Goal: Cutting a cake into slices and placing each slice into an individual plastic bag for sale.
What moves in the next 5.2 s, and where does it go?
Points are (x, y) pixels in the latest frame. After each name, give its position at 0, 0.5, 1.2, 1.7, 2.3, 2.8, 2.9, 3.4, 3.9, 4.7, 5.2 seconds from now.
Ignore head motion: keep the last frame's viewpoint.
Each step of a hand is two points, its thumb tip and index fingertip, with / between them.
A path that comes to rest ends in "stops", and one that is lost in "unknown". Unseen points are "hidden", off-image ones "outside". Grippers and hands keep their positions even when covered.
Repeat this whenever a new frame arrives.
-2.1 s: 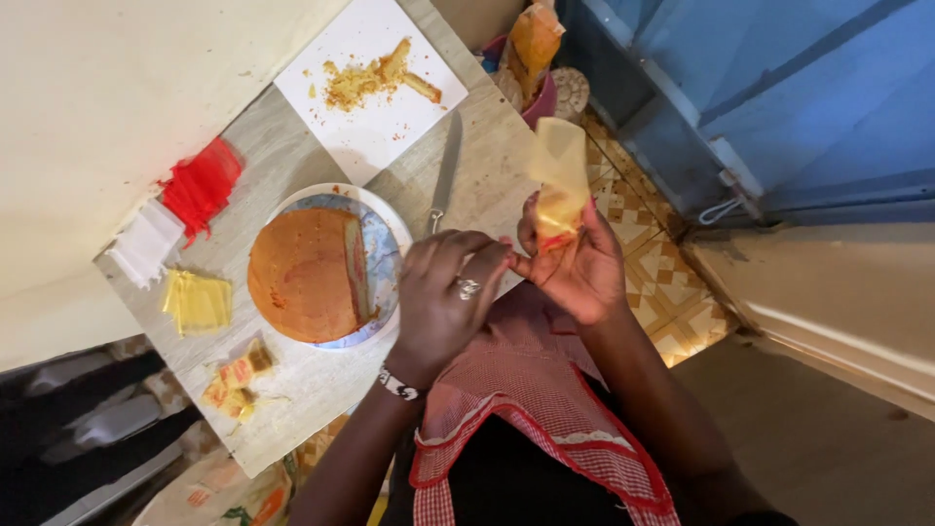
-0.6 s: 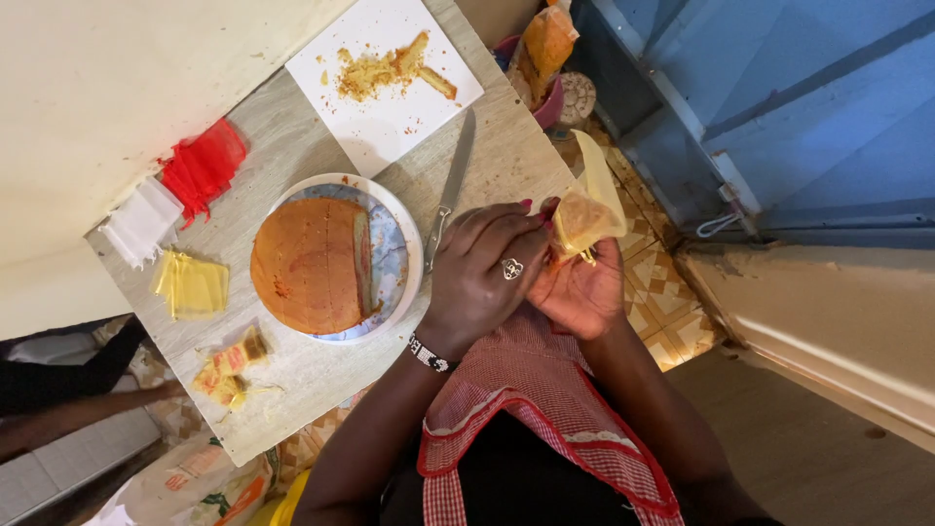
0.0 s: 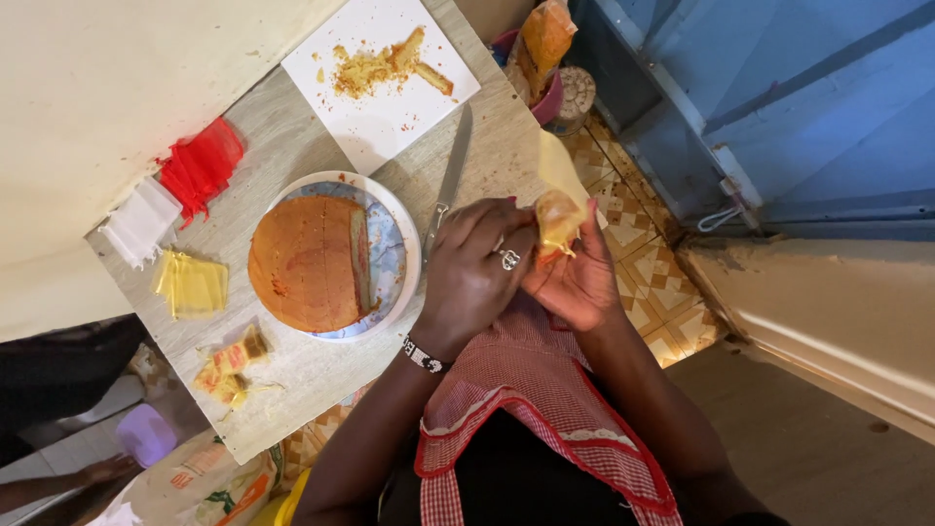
sheer yellow drawstring bag: (560, 190) (506, 193) (465, 193) (482, 202) (415, 159) (395, 129) (397, 126) (417, 121) (406, 141) (400, 61) (427, 12)
yellow cake slice with red streaks: (555, 226) (526, 230) (483, 216) (488, 218) (420, 218) (409, 181) (412, 180) (439, 173) (435, 181) (426, 117) (446, 77)
left hand: (536, 232)/(534, 229) (517, 266)/(480, 204) (478, 272)/(466, 209) (487, 287)/(519, 270) (388, 175)/(452, 174) (381, 144)/(431, 136) (383, 143)/(432, 134) (407, 143)/(445, 137) (403, 141)/(434, 136) (415, 107)/(367, 55) (442, 84)/(418, 56)
right hand: (589, 209)/(548, 202) (559, 214)/(538, 206) (507, 232)/(504, 212) (490, 225)/(480, 201) (452, 218)/(457, 172) (424, 165)/(421, 142) (426, 158)/(423, 137) (456, 139)/(449, 127) (449, 160)/(443, 149) (468, 95)/(418, 80) (450, 134)/(467, 41)

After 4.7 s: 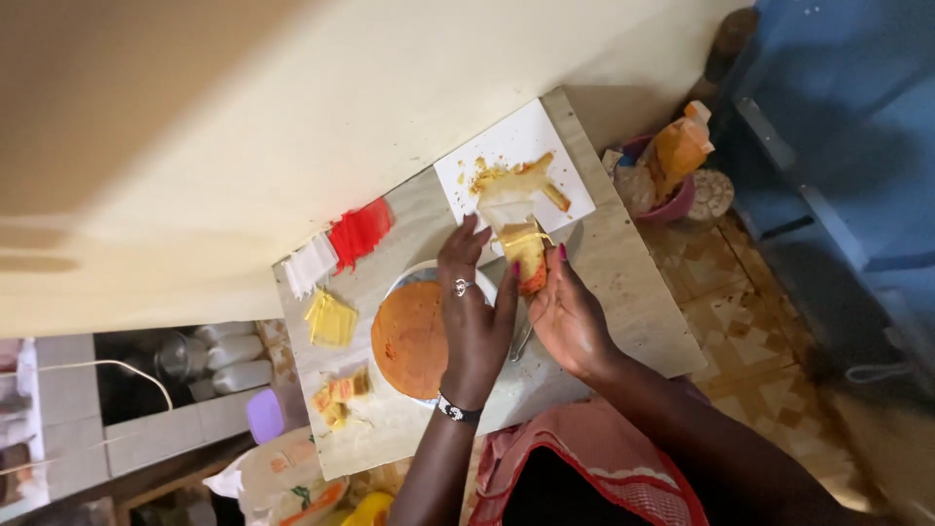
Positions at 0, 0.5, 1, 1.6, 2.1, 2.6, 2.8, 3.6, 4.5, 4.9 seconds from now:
sheer yellow drawstring bag: (514, 216) (532, 212) (531, 224) (512, 223) (505, 221) (495, 223) (455, 242) (485, 266) (495, 270) (489, 275)
yellow cake slice with red streaks: (526, 259) (538, 255) (547, 262) (532, 259) (526, 260) (517, 273) (514, 278) (499, 298) (513, 299) (504, 303)
left hand: (514, 264)/(485, 231) (532, 267)/(517, 251) (537, 268)/(526, 256) (517, 274)/(501, 244) (520, 264)/(513, 252) (522, 277)/(524, 264) (533, 290)/(530, 285) (459, 314)/(448, 300) (471, 320)/(457, 305) (468, 318)/(461, 309)
right hand: (562, 251)/(526, 227) (536, 290)/(564, 221) (540, 290)/(568, 227) (527, 296)/(553, 237) (526, 295)/(537, 249) (515, 314)/(508, 271) (522, 332)/(512, 267) (546, 300)/(520, 265) (557, 265)/(513, 270) (541, 273)/(502, 278)

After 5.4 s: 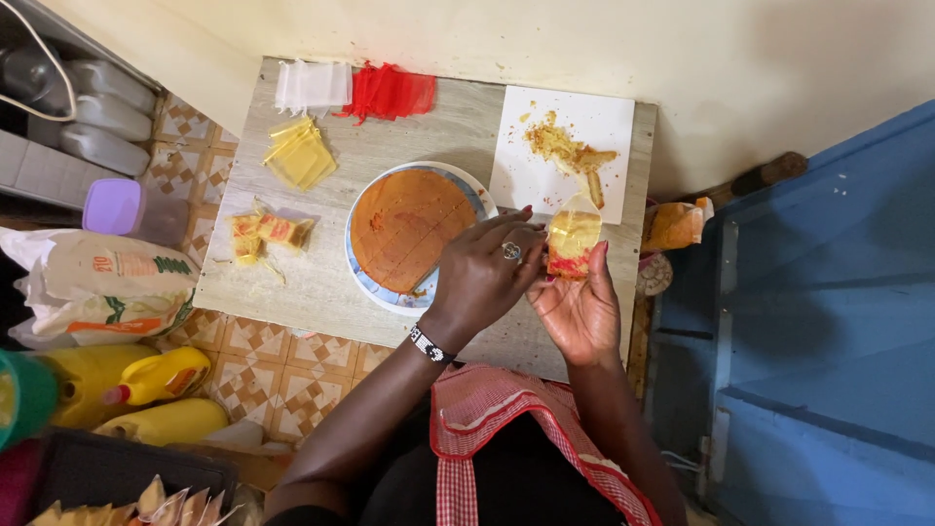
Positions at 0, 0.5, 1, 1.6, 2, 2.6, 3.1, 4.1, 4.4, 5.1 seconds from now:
sheer yellow drawstring bag: (576, 225) (566, 227) (554, 229) (529, 231) (542, 226) (595, 212) (616, 229) (604, 237) (603, 224) (591, 219)
yellow cake slice with red streaks: (571, 245) (568, 251) (561, 256) (546, 249) (556, 241) (595, 255) stops
left hand: (544, 240)/(540, 237) (545, 258)/(537, 258) (543, 268)/(535, 272) (524, 230)/(530, 227) (534, 216)/(544, 221) (593, 245)/(549, 189) (601, 256)/(603, 226) (584, 246)/(582, 248) (580, 256)/(571, 268) (594, 266)/(586, 256)
right hand: (607, 243)/(570, 224) (596, 247)/(562, 230) (581, 252)/(559, 236) (540, 272)/(578, 229) (579, 276)/(592, 228) (604, 289)/(612, 233) (570, 290)/(629, 236) (559, 288)/(612, 238) (563, 287)/(606, 238) (590, 286)/(603, 241)

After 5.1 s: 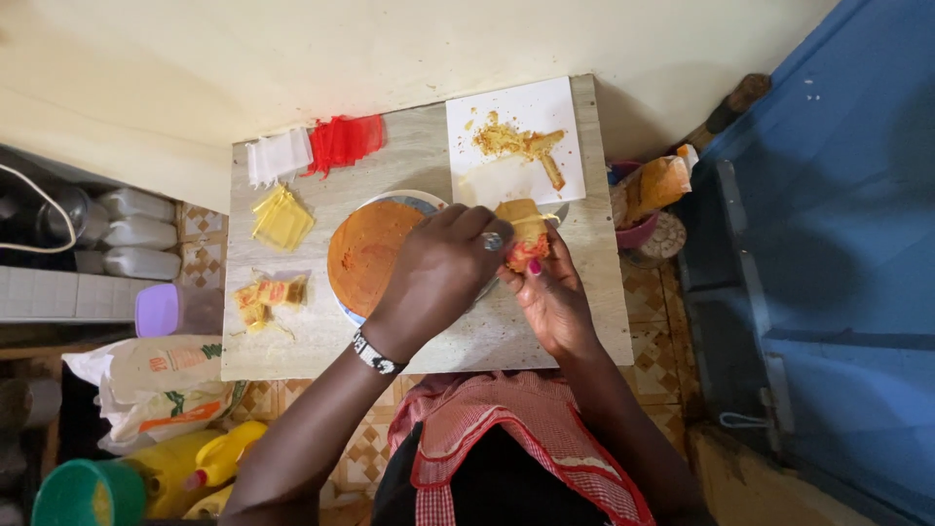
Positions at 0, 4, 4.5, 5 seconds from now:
sheer yellow drawstring bag: (507, 200) hidden hidden (746, 228)
yellow cake slice with red streaks: (524, 238) hidden hidden (732, 259)

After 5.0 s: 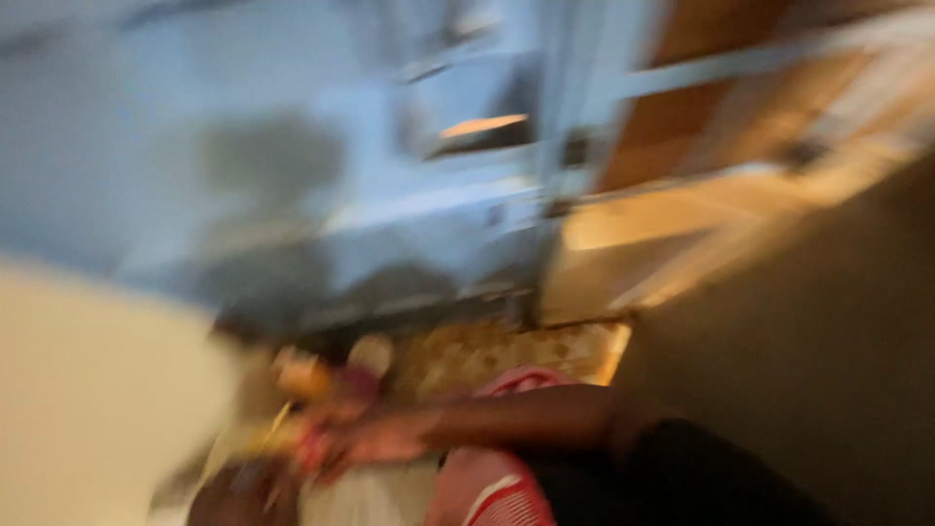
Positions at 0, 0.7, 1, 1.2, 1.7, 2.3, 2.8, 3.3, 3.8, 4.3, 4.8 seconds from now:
sheer yellow drawstring bag: (270, 437) outside outside outside outside outside outside outside outside outside outside
yellow cake slice with red streaks: (299, 441) outside outside (176, 504) (96, 522) outside outside outside outside outside outside
left hand: (296, 484)/(283, 476) outside outside (181, 520)/outside outside outside outside outside outside outside outside
right hand: (327, 438)/(296, 443) outside/(241, 522) (223, 515)/(206, 508) (205, 494)/(192, 494) (144, 472)/(124, 483) outside outside outside outside outside outside

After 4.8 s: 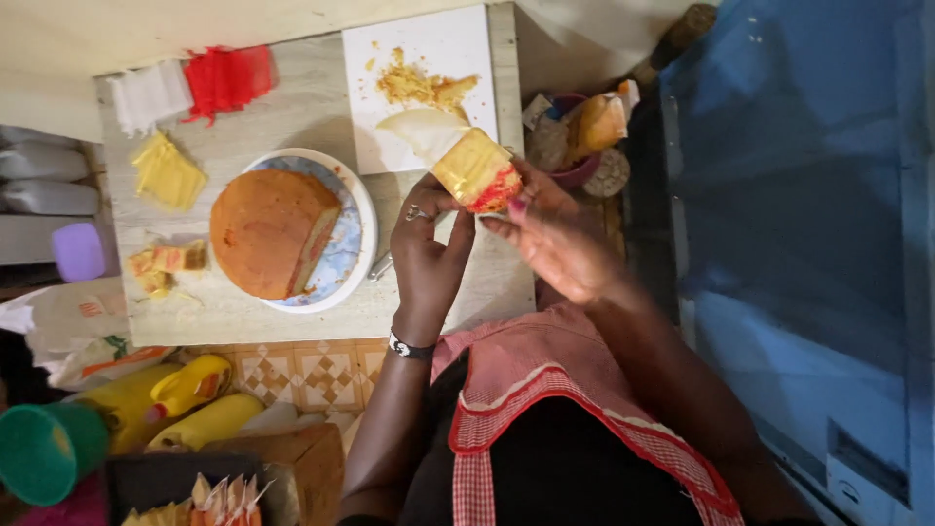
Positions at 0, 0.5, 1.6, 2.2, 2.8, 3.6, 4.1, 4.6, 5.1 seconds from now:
sheer yellow drawstring bag: (453, 150) (449, 164) (458, 135) (480, 177) (465, 182) (501, 169) stops
yellow cake slice with red streaks: (479, 174) (477, 186) (490, 170) (488, 192) (492, 199) (510, 180) (504, 187) stops
left hand: (469, 207)/(461, 208) (470, 221)/(458, 219) (446, 218)/(433, 171) (462, 176)/(491, 168) (473, 185)/(478, 180) (540, 208)/(480, 173) (541, 211)/(475, 176) (530, 203)/(473, 179) (506, 199)/(470, 179)
right hand: (509, 199)/(497, 149) (480, 232)/(491, 138) (488, 220)/(508, 127) (519, 193)/(518, 144) (521, 188)/(509, 169) (539, 170)/(545, 168) (536, 175)/(536, 165) (527, 169)/(535, 170) (537, 169)/(538, 161)

